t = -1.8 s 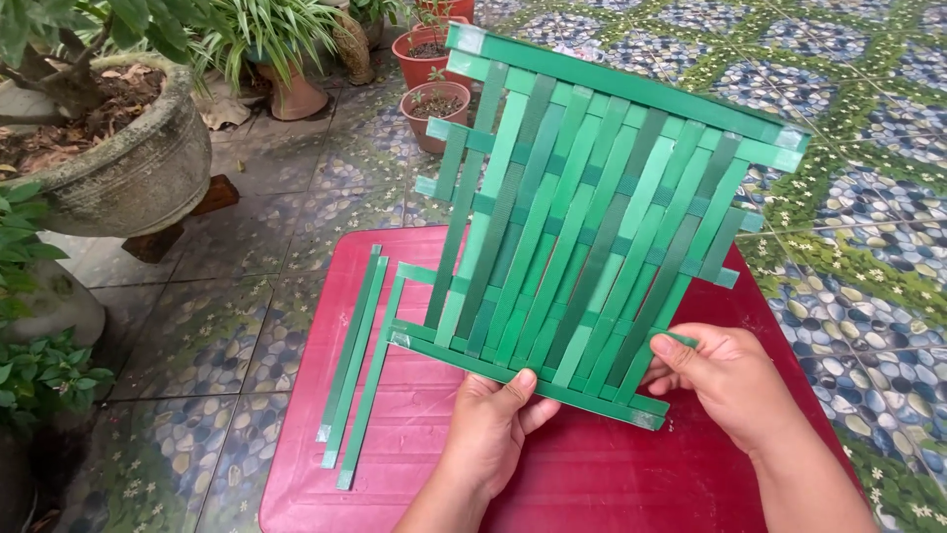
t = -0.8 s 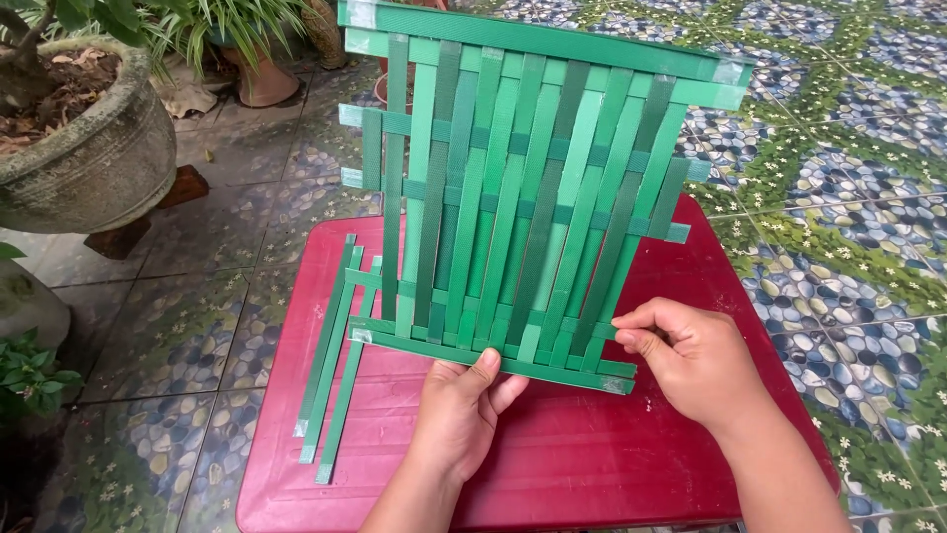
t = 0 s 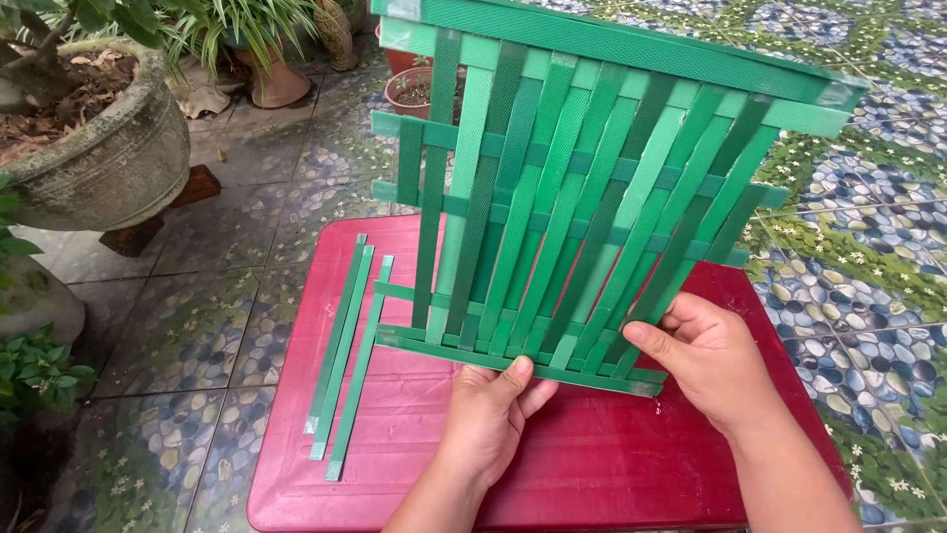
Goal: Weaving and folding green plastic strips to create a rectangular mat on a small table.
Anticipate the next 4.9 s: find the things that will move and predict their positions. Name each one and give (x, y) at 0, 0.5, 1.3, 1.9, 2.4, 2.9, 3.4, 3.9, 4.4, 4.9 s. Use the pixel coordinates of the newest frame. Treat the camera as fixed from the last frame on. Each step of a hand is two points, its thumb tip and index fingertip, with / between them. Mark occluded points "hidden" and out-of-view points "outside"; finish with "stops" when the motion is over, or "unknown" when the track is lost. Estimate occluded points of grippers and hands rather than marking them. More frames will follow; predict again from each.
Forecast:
woven green plastic strip mat: (559, 215) (595, 219) (559, 259) (563, 264) (569, 261) (569, 262) (567, 259) (567, 259) (561, 254) (565, 267)
left hand: (530, 359)/(536, 344) (408, 316)/(394, 301) (424, 321)/(439, 317) (447, 323)/(455, 322) (446, 332)/(456, 345) (448, 337)/(454, 347) (449, 340)/(464, 343) (450, 336)/(467, 330) (447, 337)/(464, 334) (449, 339)/(475, 329)
right hand: (628, 329)/(625, 317) (659, 315)/(659, 300) (674, 309)/(654, 286) (665, 320)/(635, 303) (672, 326)/(638, 308) (667, 323)/(635, 308) (667, 320)/(635, 304) (665, 322)/(635, 302) (668, 326)/(638, 299) (661, 330)/(630, 311)

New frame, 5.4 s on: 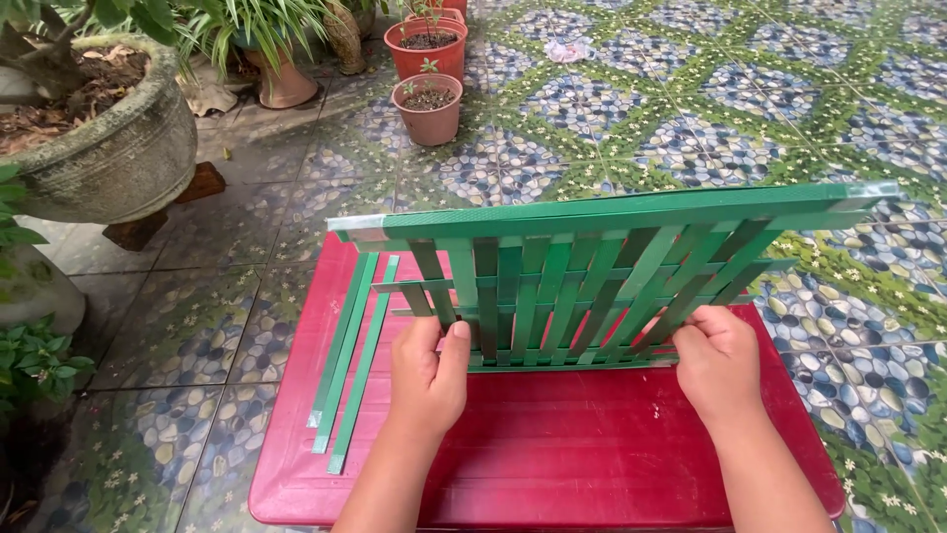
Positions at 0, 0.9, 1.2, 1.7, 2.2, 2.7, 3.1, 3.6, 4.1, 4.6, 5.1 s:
woven green plastic strip mat: (570, 290) (577, 284) (580, 284) (570, 283) (564, 279) (562, 278) (569, 277) (566, 285) (579, 271) stops
left hand: (452, 331)/(468, 339) (470, 320)/(457, 351) (468, 316)/(459, 351) (467, 321)/(468, 324) (465, 320)/(448, 351) (466, 322)/(451, 351) (476, 326)/(447, 353) (399, 302)/(401, 296) (419, 302)/(438, 299) (460, 324)/(464, 301) (482, 346)/(485, 327)
right hand: (677, 332)/(646, 315) (662, 330)/(644, 325) (659, 329)/(680, 351) (672, 324)/(675, 331) (668, 325)/(686, 342) (714, 306)/(705, 263) (718, 303)/(721, 259) (741, 291)/(712, 280) (701, 311)/(682, 314) (697, 312)/(672, 316) (689, 311)/(662, 305)

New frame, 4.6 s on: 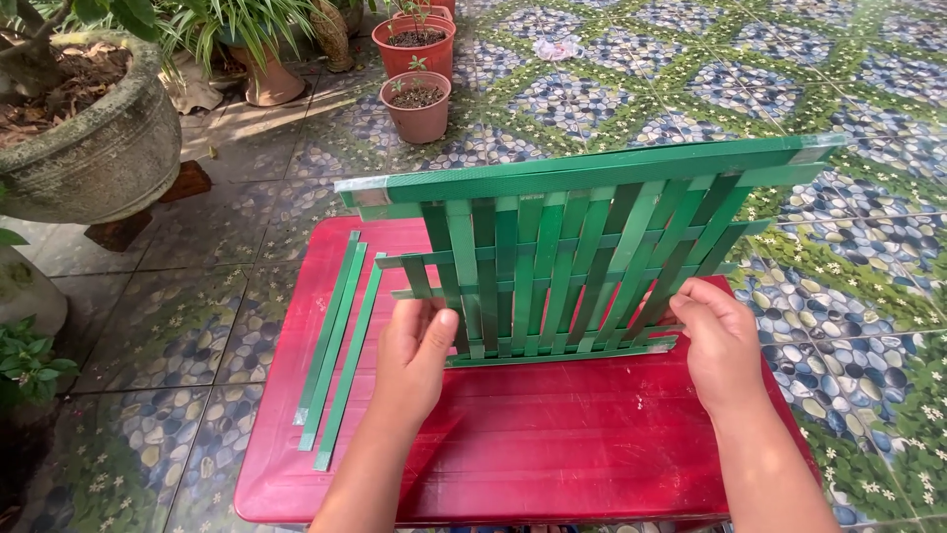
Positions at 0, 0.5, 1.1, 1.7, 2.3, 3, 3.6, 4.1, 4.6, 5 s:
left hand: (446, 317)/(450, 294) (469, 339)/(471, 320) (462, 319)/(459, 306) (452, 321)/(457, 314) (451, 322)/(465, 316) (436, 327)/(454, 314) (409, 314)/(437, 296) (373, 274)/(387, 242) (392, 254)/(389, 218) (398, 252)/(394, 223)
right hand: (679, 303)/(654, 307) (671, 301)/(645, 296) (686, 300)/(666, 292) (688, 297)/(674, 293) (683, 303)/(665, 298) (682, 298)/(668, 307) (682, 299)/(674, 304) (685, 299)/(679, 289) (684, 298)/(675, 308) (703, 294)/(693, 297)

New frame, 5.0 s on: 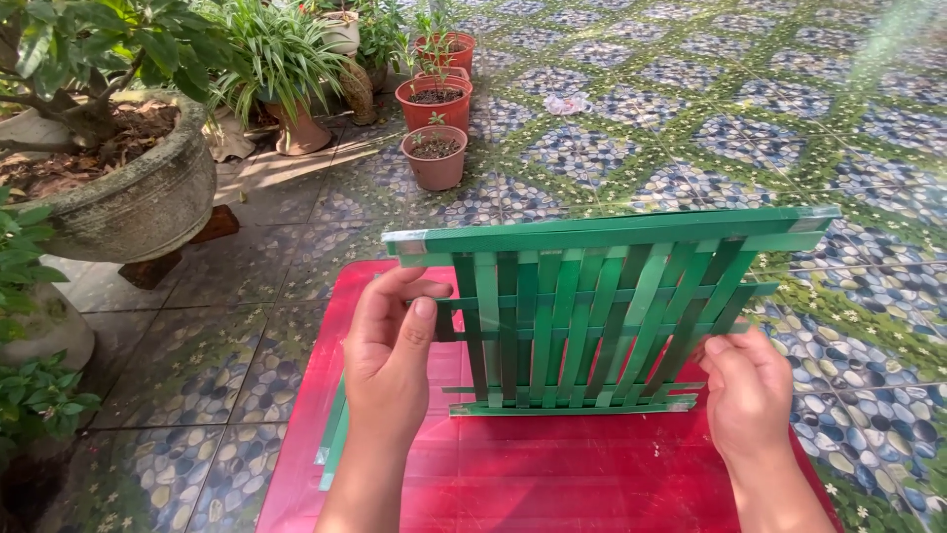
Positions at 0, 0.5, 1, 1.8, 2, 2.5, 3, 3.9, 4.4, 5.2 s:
woven green plastic strip mat: (589, 314) (588, 321) (592, 321) (598, 326) (604, 328) (615, 333) (612, 334) (612, 338) stops
left hand: (424, 304)/(421, 276) (419, 288)/(409, 270) (404, 261)/(406, 229) (619, 261)/(604, 245) (605, 246)/(602, 253) (631, 250)/(607, 275) (649, 244)/(630, 260) (809, 256)/(760, 250) (795, 276)/(757, 274) (669, 275)/(685, 271)
right hand: (717, 346)/(706, 348) (783, 305)/(774, 264) (833, 243)/(833, 195) (825, 245)/(841, 223) (826, 245)/(842, 220) (832, 248)/(844, 223) (828, 252)/(838, 216) (816, 265)/(819, 226) (834, 272)/(828, 247) (812, 264)/(820, 245)

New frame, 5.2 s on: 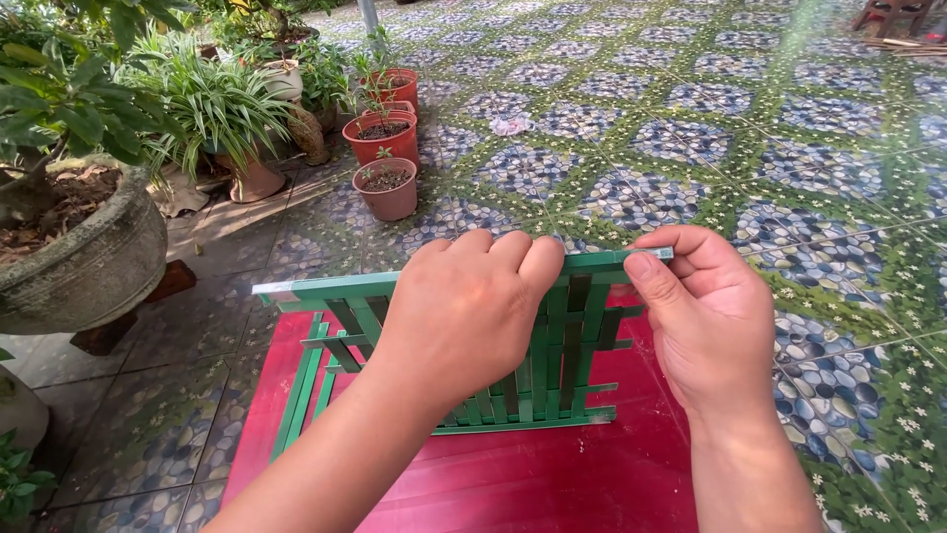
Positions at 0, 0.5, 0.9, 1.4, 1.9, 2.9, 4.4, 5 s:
left hand: (517, 281)/(527, 277) (550, 270)/(517, 277) (497, 267)/(545, 269) (507, 290)/(540, 286) (270, 371)/(209, 328) (321, 361)/(270, 307) (489, 275)/(493, 275) (499, 272)/(491, 265)
right hand: (634, 257)/(641, 240) (628, 257)/(638, 240) (624, 258)/(635, 241) (630, 258)/(626, 244) (637, 255)/(634, 240) (642, 262)/(625, 229) (621, 276)/(611, 273) (620, 274)/(613, 277)

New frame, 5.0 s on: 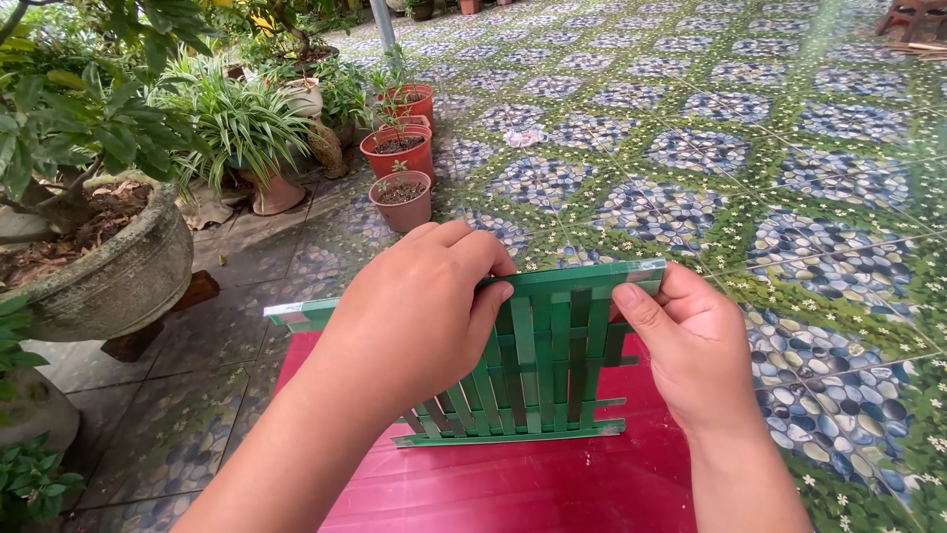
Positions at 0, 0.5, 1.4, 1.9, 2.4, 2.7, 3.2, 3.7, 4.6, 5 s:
left hand: (499, 287)/(491, 280) (498, 277)/(495, 287) (490, 277)/(490, 275) (496, 270)/(486, 289) (500, 282)/(497, 270) (480, 275)/(493, 263) (435, 314)/(436, 275) (393, 412)/(407, 392) (383, 395)/(393, 377) (383, 401)/(394, 379)
right hand: (621, 288)/(615, 291) (623, 290)/(613, 286) (623, 289)/(613, 287) (622, 289)/(612, 289) (622, 288)/(613, 287) (621, 287)/(612, 287) (627, 287)/(617, 279) (578, 376)/(597, 393) (575, 366)/(565, 360) (559, 368)/(551, 355)

